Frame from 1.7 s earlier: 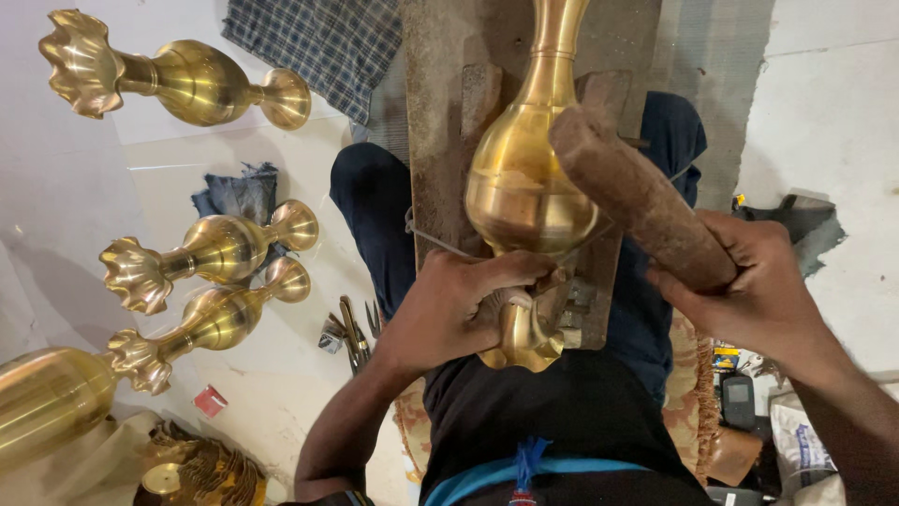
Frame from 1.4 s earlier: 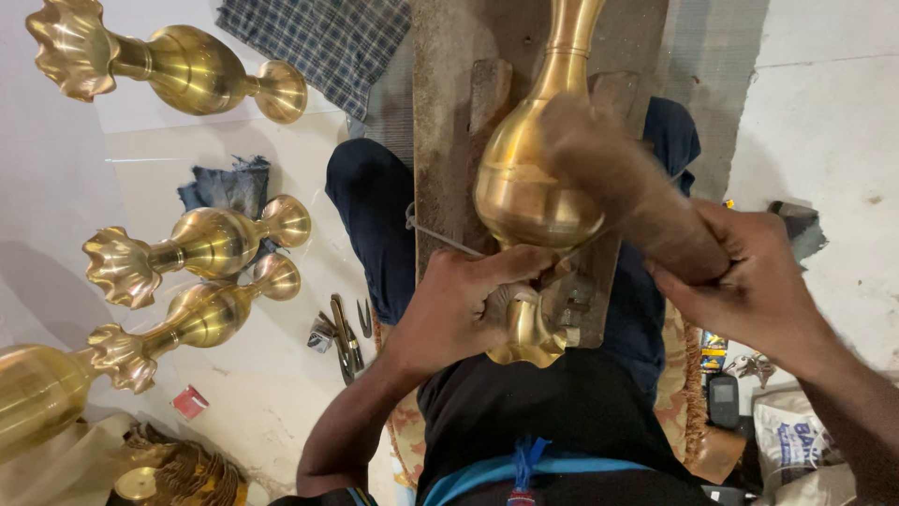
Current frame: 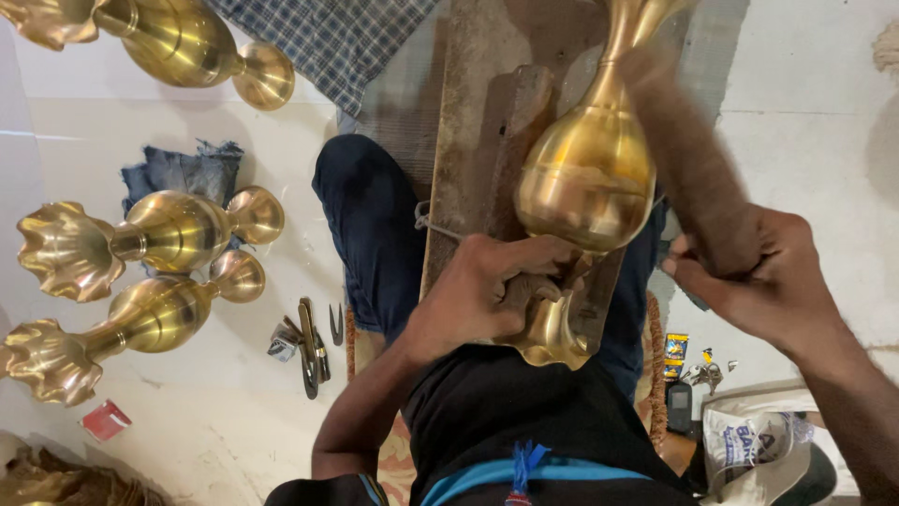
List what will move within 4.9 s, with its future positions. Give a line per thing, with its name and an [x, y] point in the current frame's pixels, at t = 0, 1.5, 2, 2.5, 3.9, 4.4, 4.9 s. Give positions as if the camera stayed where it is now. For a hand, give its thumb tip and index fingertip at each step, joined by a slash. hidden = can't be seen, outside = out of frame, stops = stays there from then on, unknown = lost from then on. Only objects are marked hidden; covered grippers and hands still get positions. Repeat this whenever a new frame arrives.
wooden mallet stick: [692, 166] [657, 277] [665, 272] [667, 274] [674, 232] [635, 239] [689, 224]
small metal chisel: hidden [552, 266] [610, 269] hidden hidden hidden hidden
left hand: [524, 306]/[566, 250] [562, 299]/[566, 256] [574, 313]/[605, 257] [588, 320]/[606, 259] [528, 297]/[572, 257] [515, 306]/[556, 261] [506, 301]/[571, 230]
right hand: [677, 276]/[694, 262] [578, 346]/[594, 331] [647, 342]/[656, 305] [703, 341]/[726, 262] [702, 308]/[717, 225] [705, 311]/[671, 226] [734, 313]/[713, 219]

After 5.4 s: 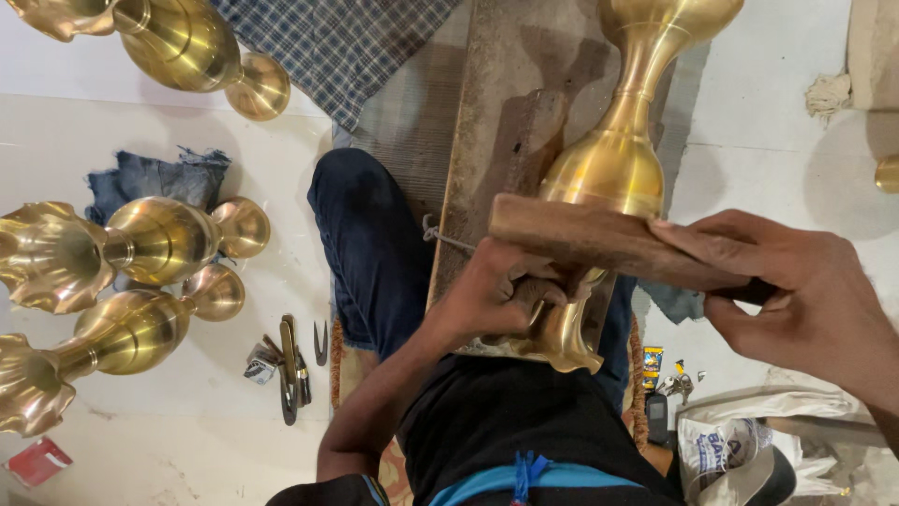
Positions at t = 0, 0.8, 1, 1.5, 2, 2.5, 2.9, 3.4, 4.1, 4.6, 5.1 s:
wooden mallet stick: [625, 247] [663, 314] [635, 282] [639, 299] [661, 285] [683, 267] [698, 236] [696, 237] [652, 256] [654, 213] [597, 335]
large brass vase: [605, 176] [597, 197] [592, 191] [600, 191] stops
small metal chisel: hidden [531, 270] [608, 289] [631, 281] [636, 282] [627, 280] [620, 278] hidden hidden hidden hidden
left hand: [546, 295]/[578, 260] [549, 299]/[538, 261] [603, 317]/[607, 276] [599, 323]/[624, 273] [598, 327]/[627, 272] [584, 335]/[601, 276] [561, 318]/[608, 269] [552, 314]/[590, 267] [541, 311]/[576, 265] [541, 292]/[570, 270] [537, 290]/[537, 264]
right hand: [716, 299]/[676, 207] [586, 351]/[598, 347] [577, 352]/[583, 336] [635, 358]/[667, 306] [681, 357]/[691, 285] [697, 329]/[733, 278] [696, 309]/[724, 238] [702, 300]/[728, 223] [718, 325]/[694, 248] [716, 288]/[681, 190] [601, 382]/[621, 365]

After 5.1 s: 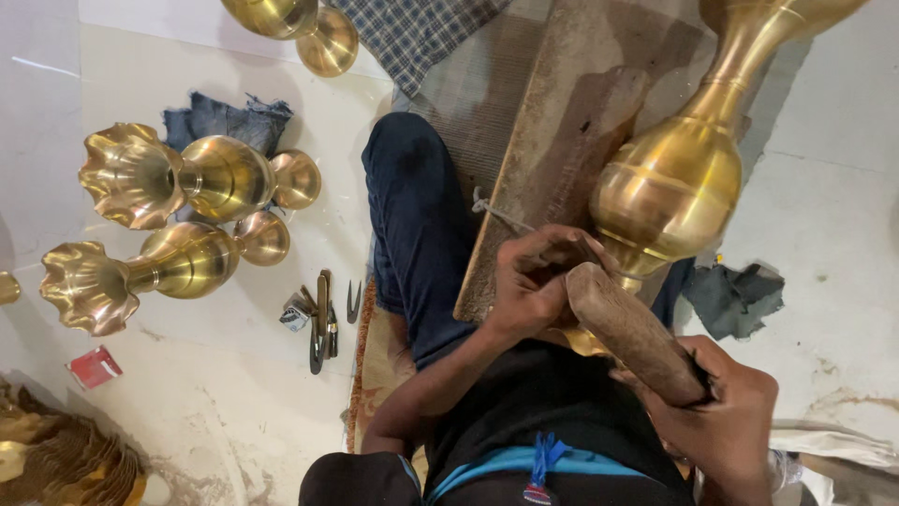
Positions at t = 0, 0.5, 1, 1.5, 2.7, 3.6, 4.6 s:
wooden mallet stick: [636, 335] [638, 304] [703, 310] [732, 267] [697, 281] [734, 250] [711, 248]
small metal chisel: hidden [638, 265] [679, 285] [666, 278] hidden [638, 271] [624, 271]
left hand: [584, 277]/[589, 249] [638, 295]/[645, 254] [638, 337]/[672, 268] [622, 327]/[654, 267] [592, 303]/[636, 269] [585, 295]/[644, 252] [588, 292]/[610, 270]
right hand: [634, 382]/[658, 368] [606, 353]/[619, 335] [696, 368]/[739, 316] [742, 345]/[750, 281] [761, 336]/[759, 254] [761, 329]/[777, 243] [786, 324]/[760, 221]

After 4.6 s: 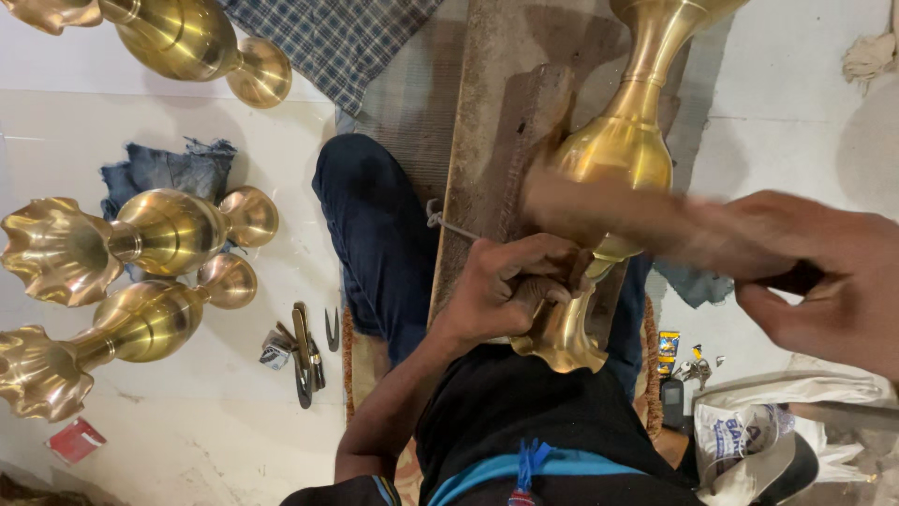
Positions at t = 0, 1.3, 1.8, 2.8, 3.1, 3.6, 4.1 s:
wooden mallet stick: [660, 228] [656, 283] [650, 271] [653, 255] [696, 251] [665, 240] [715, 235]
small metal chisel: [580, 264] [632, 277] hidden hidden [611, 272] [607, 269] [603, 265]
left hand: [549, 290]/[566, 266] [579, 325]/[620, 264] [581, 329]/[615, 266] [570, 315]/[590, 261] [550, 314]/[597, 260] [550, 300]/[580, 262] [542, 290]/[602, 249]
right hand: [742, 293]/[700, 196] [653, 343]/[688, 292] [698, 328]/[680, 258] [703, 308]/[692, 244] [723, 311]/[748, 246] [728, 302]/[701, 222] [743, 308]/[746, 229]

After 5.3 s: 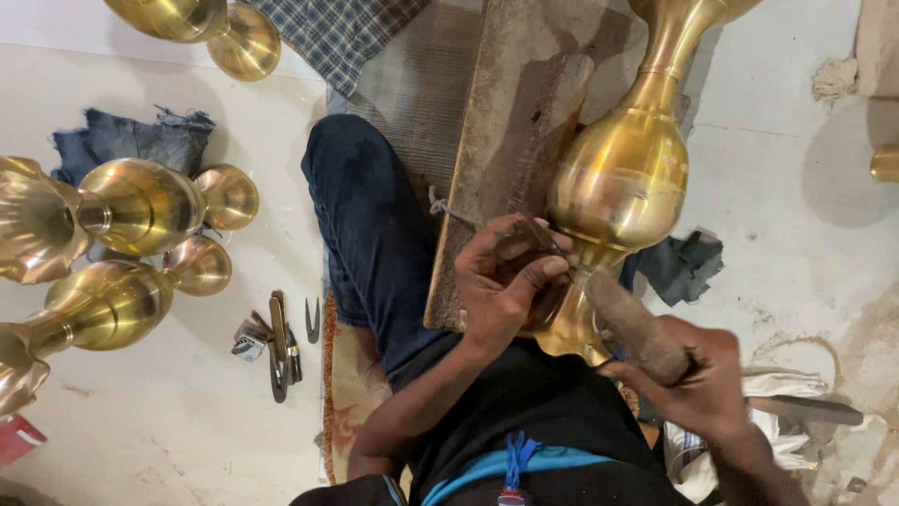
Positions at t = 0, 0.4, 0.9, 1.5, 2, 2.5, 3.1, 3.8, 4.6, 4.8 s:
wooden mallet stick: [639, 327] [636, 288] [676, 267] [684, 224] [683, 225] [677, 270] [664, 365] [664, 244] [657, 285] [651, 297]
large brass vase: [621, 176] [605, 170] [623, 174] [623, 174] [623, 174] [623, 174] [564, 174] [589, 170] [623, 180] [623, 180]
small metal chisel: [545, 239] [590, 248] [615, 259] hidden hidden hidden [602, 244] [564, 256] [680, 268] hidden
left hand: [555, 257]/[540, 219] [599, 282]/[591, 235] [581, 298]/[607, 244] [583, 304]/[599, 247] [565, 304]/[596, 244] [543, 307]/[567, 262] [602, 271]/[617, 227] [576, 269]/[577, 241] [618, 274]/[680, 251] [636, 281]/[690, 251]
right hand: [624, 370]/[630, 325] [586, 340]/[592, 323] [660, 319]/[684, 273] [701, 298]/[700, 226] [704, 289]/[716, 220] [703, 308]/[684, 241] [575, 315]/[581, 307] [571, 310]/[584, 303] [644, 353]/[688, 308] [655, 361]/[704, 315]

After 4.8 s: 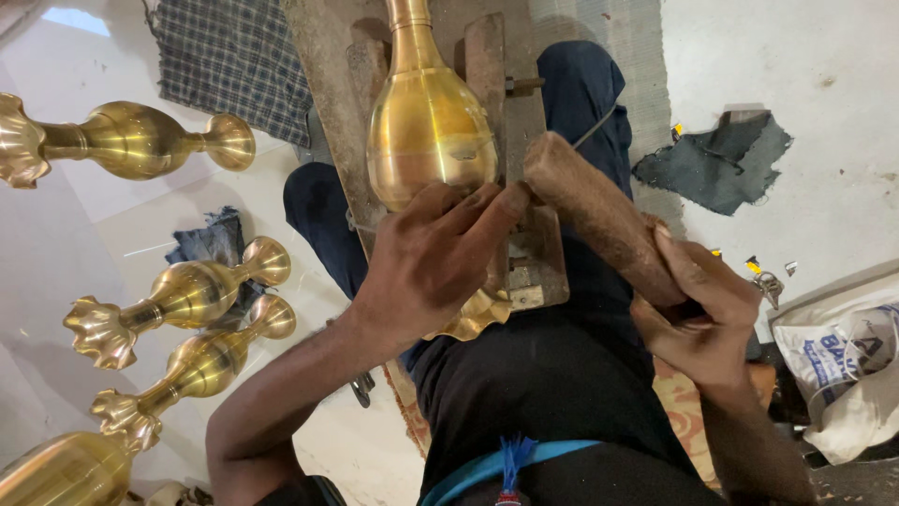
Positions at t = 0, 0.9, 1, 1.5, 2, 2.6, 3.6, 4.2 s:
wooden mallet stick: [607, 225] [591, 210] [575, 215] [574, 217] [543, 201] [571, 200] [609, 123] [583, 163]
left hand: [500, 230]/[515, 182] [458, 257]/[495, 182] [463, 262]/[497, 183] [456, 258]/[487, 193] [462, 263]/[491, 191] [458, 240]/[501, 199] [457, 260]/[481, 192] [446, 247]/[476, 196]
right hand: [644, 296]/[673, 226] [630, 290]/[655, 225] [619, 292]/[637, 229] [638, 288]/[651, 214] [616, 273]/[620, 194] [617, 284]/[624, 211] [615, 255]/[623, 156] [621, 258]/[638, 175]

